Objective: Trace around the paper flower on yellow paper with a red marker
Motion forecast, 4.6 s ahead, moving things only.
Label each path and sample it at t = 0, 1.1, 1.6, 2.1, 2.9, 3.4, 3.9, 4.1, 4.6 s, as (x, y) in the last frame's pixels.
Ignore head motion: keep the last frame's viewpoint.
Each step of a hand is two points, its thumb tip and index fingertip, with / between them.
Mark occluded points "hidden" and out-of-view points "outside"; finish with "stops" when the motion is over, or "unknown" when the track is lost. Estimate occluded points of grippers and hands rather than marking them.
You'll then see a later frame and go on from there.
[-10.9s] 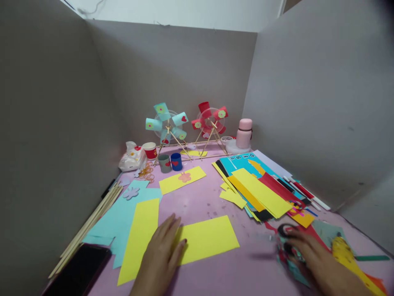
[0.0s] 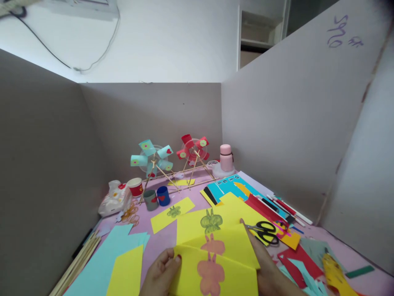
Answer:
lilac paper flower cutout: hidden (198, 279) (198, 279) (198, 279) (203, 280) (197, 281) (201, 286) stops
stack of yellow cards with flower drawings: (213, 265) (181, 238) (179, 229) (176, 220) stops
left hand: (182, 251)/(185, 249) (164, 237)/(159, 229) (163, 236)/(162, 230) (164, 232)/(160, 212) unknown
right hand: (235, 219)/(219, 224) (198, 236)/(196, 225) (200, 220)/(198, 214) (191, 208)/(191, 199) outside/(202, 276) outside/(194, 280) outside/(194, 272) outside/(194, 274) outside/(195, 269)

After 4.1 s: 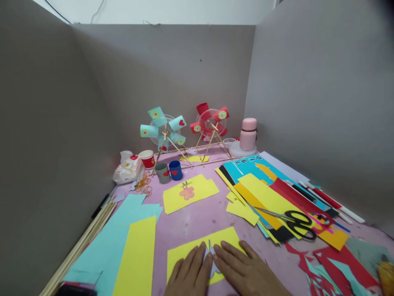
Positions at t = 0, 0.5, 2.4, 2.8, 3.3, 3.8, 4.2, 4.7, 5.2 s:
yellow paper rectangle: (204, 254) (204, 254) (204, 254) (204, 254) (204, 254) (204, 254) (201, 259) (203, 268) (203, 271)
lilac paper flower cutout: (212, 261) (212, 260) (211, 256) (213, 255) (212, 254) (211, 258) (211, 259) (217, 269) (220, 264)
left hand: (202, 280)/(212, 255) (210, 280)/(211, 254) (213, 287)/(214, 266) (204, 282)/(217, 266) (203, 280)/(215, 263) (195, 268)/(197, 244) (190, 256)/(188, 249) (192, 253)/(193, 259) (189, 260)/(193, 252)
right hand: (221, 295)/(208, 255) (213, 280)/(207, 246) (230, 268)/(217, 262) (235, 266)/(218, 261) (248, 252)/(232, 246) (226, 289)/(214, 264) (230, 286)/(216, 266) (225, 276)/(216, 256) (230, 275)/(219, 257)

